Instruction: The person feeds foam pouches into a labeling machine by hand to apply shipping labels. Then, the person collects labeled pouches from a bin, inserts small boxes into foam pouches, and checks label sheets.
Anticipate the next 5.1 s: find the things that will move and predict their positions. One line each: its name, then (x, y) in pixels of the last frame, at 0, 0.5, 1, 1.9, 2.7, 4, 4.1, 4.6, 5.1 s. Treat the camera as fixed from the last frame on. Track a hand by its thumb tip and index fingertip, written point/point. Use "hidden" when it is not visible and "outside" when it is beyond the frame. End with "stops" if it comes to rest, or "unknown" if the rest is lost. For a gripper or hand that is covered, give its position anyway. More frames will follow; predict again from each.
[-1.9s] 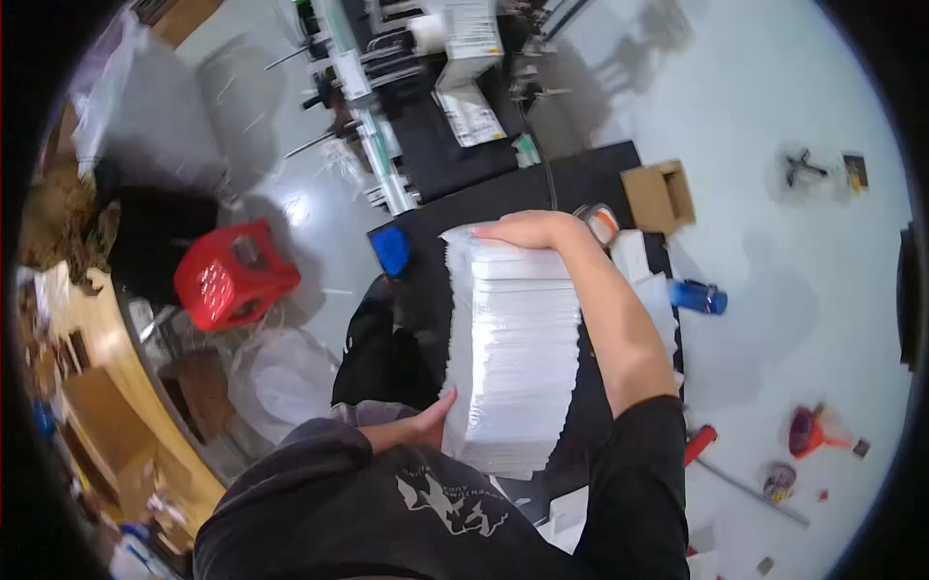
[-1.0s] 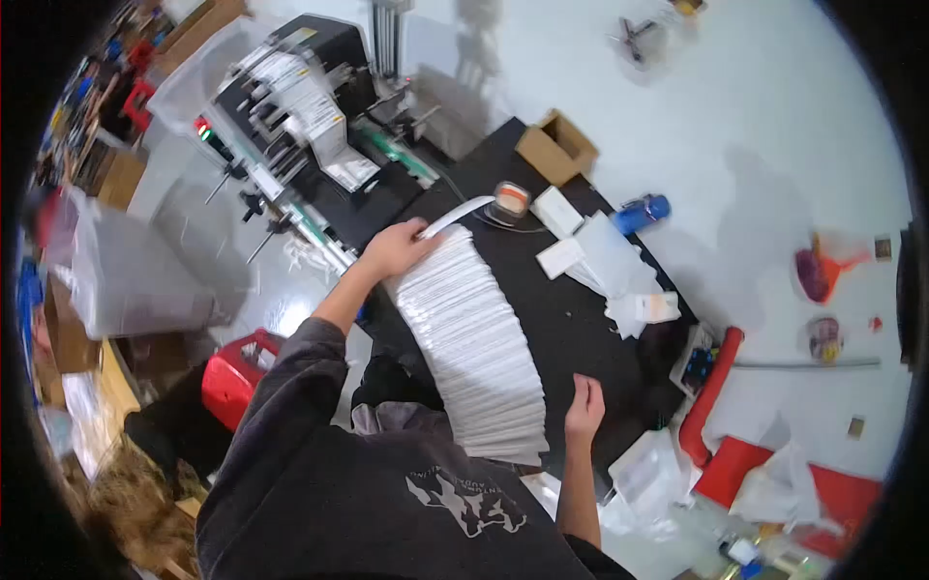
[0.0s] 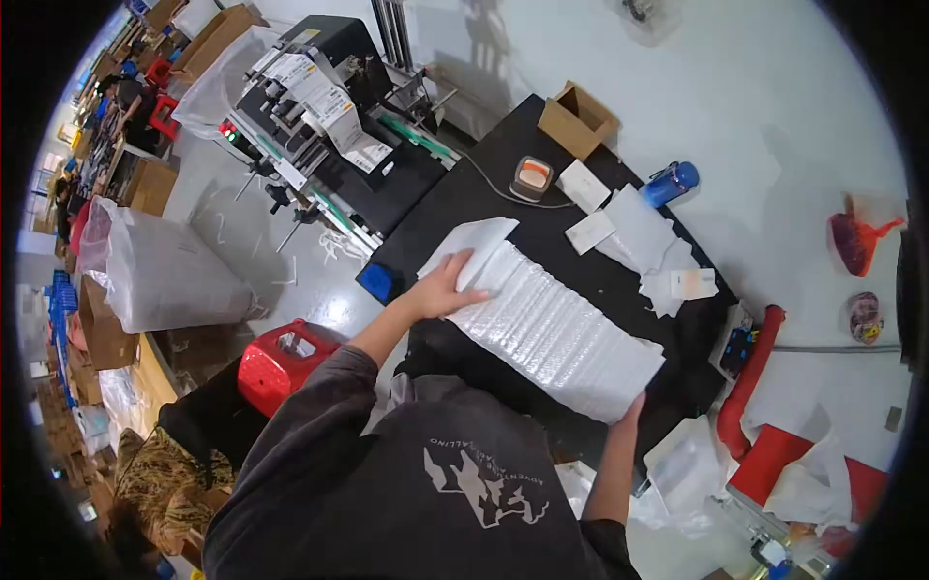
stack of white foam pouches: (549, 326) (549, 341) (547, 309) (538, 282) (517, 261) stops
white foam pouch: hidden hidden hidden (444, 212) (411, 175) hidden hidden hidden hidden
white foam pouch: hidden hidden hidden hidden hidden (404, 179) (394, 157) hidden hidden
white foam pouch: hidden hidden hidden hidden hidden (468, 197) (455, 200) (402, 172) (371, 136)
white foam pouch: hidden hidden hidden hidden hidden hidden hidden (471, 204) (408, 194)
left hand: (483, 293)/(465, 253) (461, 337)/(465, 286) (461, 279)/(477, 236) (455, 262)/(472, 217) (407, 235)/(415, 197) (404, 180)/(410, 174) (420, 190)/(428, 183) (403, 180)/(410, 176) (390, 182)/(399, 174)
right hand: (635, 374)/(625, 361) (629, 412)/(623, 397) (580, 386)/(602, 371) (585, 367)/(593, 352) (396, 240)/(405, 228) (444, 238)/(459, 224) (435, 235)/(451, 221) (446, 240)/(461, 224) (451, 238)/(468, 222)

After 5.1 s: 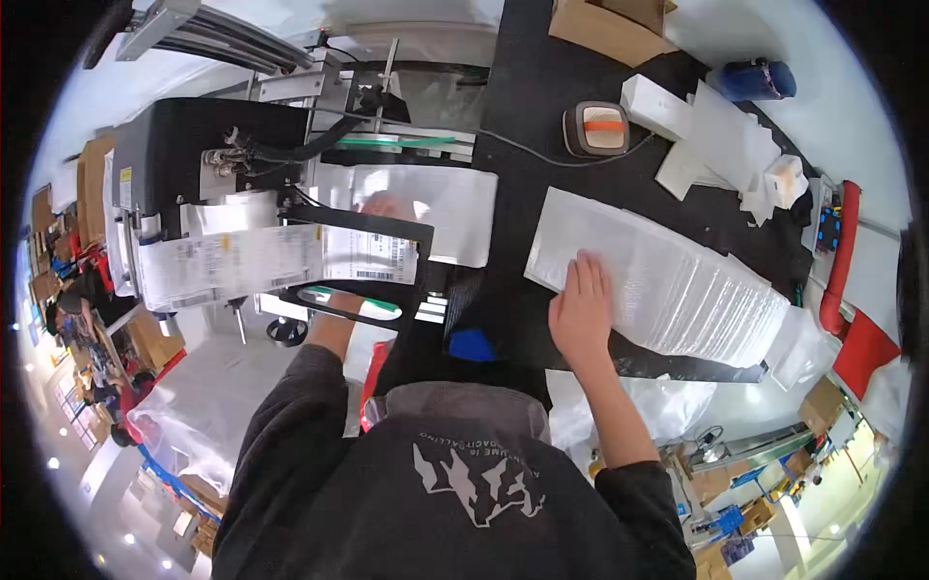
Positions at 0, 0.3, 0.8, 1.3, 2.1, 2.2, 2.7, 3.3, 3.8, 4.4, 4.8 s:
white foam pouch: (428, 213) (97, 349) (97, 349) (97, 349) (97, 349) (97, 349) hidden hidden hidden hidden hidden
white foam pouch: (585, 244) (519, 237) (397, 201) (125, 382) (125, 382) (125, 382) (125, 382) hidden hidden hidden hidden
left hand: (403, 228)/(405, 208) (490, 251)/(500, 229) (333, 250)/(340, 234) (370, 246)/(370, 224) (457, 377)/(450, 366) (449, 387)/(443, 374) (426, 389)/(421, 376) (387, 444)/(395, 441) (454, 466)/(462, 458) (489, 473)/(502, 461) (486, 487)/(495, 479)
right hand: (552, 293)/(563, 261) (505, 282)/(499, 252) (533, 297)/(530, 273) (501, 318)/(495, 298) (481, 374)/(476, 361) (480, 383)/(477, 370) (509, 428)/(510, 419) (571, 316)/(584, 295) (537, 321)/(542, 291) (480, 392)/(467, 364) (483, 413)/(469, 388)

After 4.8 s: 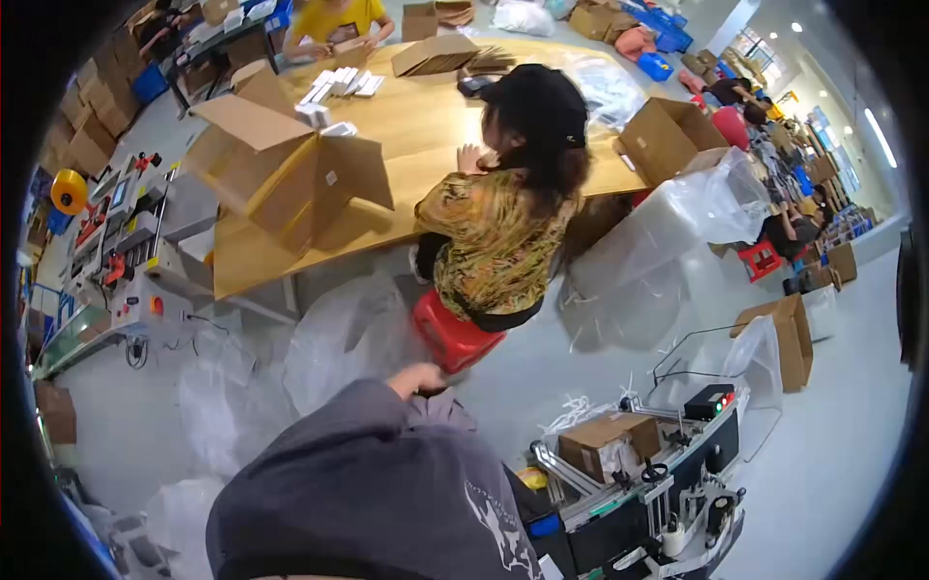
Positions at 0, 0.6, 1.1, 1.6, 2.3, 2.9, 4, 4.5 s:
white foam pouch: hidden outside (562, 578) outside (579, 566) (632, 555) hidden hidden
white foam pouch: hidden hidden hidden hidden outside outside (617, 566) hidden
white foam pouch: hidden hidden hidden hidden hidden hidden outside (606, 567)
left hand: (444, 388)/(430, 385) (413, 377)/(403, 370) (557, 483)/(551, 475) (562, 556)/(564, 552) (588, 552)/(593, 556) (561, 575)/outside outside (574, 572)/(578, 579)
right hand: (547, 540)/(561, 544) (527, 572)/outside (535, 574)/outside (538, 575)/(539, 579) outside outside outside outside

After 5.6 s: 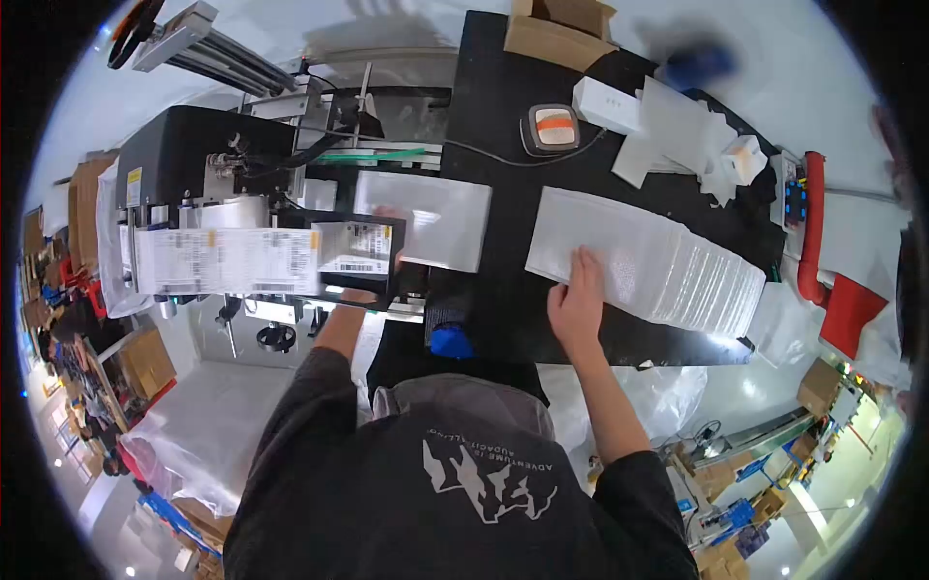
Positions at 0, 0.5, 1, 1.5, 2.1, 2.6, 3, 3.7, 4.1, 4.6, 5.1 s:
white foam pouch: (424, 220) (335, 195) hidden hidden hidden hidden hidden hidden hidden hidden hidden
white foam pouch: (585, 239) (492, 227) (362, 201) hidden hidden hidden hidden hidden hidden hidden hidden
white foam pouch: hidden hidden (526, 239) (419, 221) (319, 193) hidden hidden hidden hidden hidden hidden
white foam pouch: hidden hidden hidden (579, 243) (420, 223) (335, 196) hidden hidden hidden hidden hidden
white foam pouch: hidden hidden hidden hidden (603, 239) (476, 227) (377, 211) hidden hidden hidden hidden
white foam pouch: hidden hidden hidden hidden hidden hidden (543, 243) (397, 307) (342, 355) (218, 450) (218, 450)
left hand: (369, 231)/(378, 215) (460, 251)/(466, 229) (443, 240)/(446, 219) (386, 246)/(389, 225) (397, 243)/(398, 223) (455, 254)/(460, 233) (396, 253)/(395, 234) (390, 394)/(382, 387) (431, 455)/(425, 455) (463, 463)/(460, 464) (491, 484)/(495, 480)
right hand: (552, 287)/(561, 255) (515, 284)/(523, 249) (491, 281)/(495, 250) (555, 278)/(568, 248) (576, 276)/(591, 247) (537, 274)/(546, 242) (506, 266)/(516, 237) (487, 289)/(484, 261) (425, 280)/(419, 253) (458, 346)/(448, 323) (490, 381)/(490, 366)

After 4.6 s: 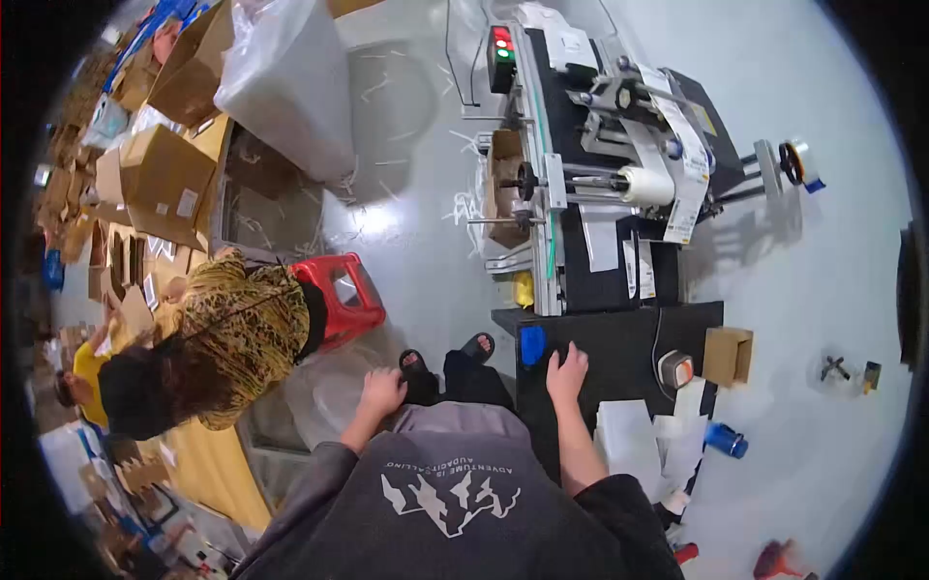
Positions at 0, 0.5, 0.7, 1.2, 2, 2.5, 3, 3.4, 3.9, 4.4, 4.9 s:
left hand: (403, 385)/(395, 382) (345, 416)/(344, 417) (339, 418)/(338, 419) (331, 427)/(333, 428) (356, 495)/(364, 495) (323, 454)/(324, 446) (345, 507)/(343, 494) (375, 517)/(366, 504) (395, 546)/(385, 535) (429, 557)/(428, 542) (453, 560)/(453, 545)
right hand: (556, 354)/(573, 342) (525, 387)/(528, 382) (513, 403)/(507, 404) (489, 388)/(485, 393) (392, 374)/(396, 380) (459, 430)/(467, 428) (487, 467)/(491, 467) (526, 478)/(520, 477) (517, 512)/(512, 507) (607, 573)/(608, 566) (590, 573)/(587, 561)

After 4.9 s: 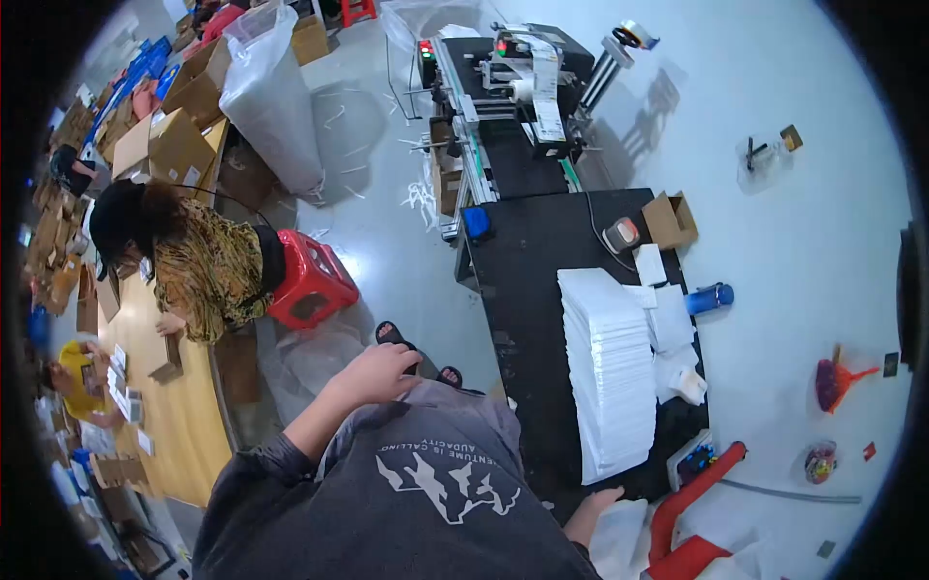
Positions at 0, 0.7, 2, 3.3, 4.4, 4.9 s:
stack of white foam pouches: (608, 371) (607, 373) (607, 349) (582, 318) stops
left hand: (416, 377)/(415, 359) (439, 375)/(437, 357) (620, 317)/(625, 295) (491, 289)/(485, 277) (368, 428)/(367, 431) (339, 421)/(340, 425)
right hand: (624, 485)/(615, 474) (627, 463)/(624, 450) (617, 463)/(613, 455) (562, 470)/(558, 467) (492, 363)/(487, 363) (485, 357)/(481, 359)

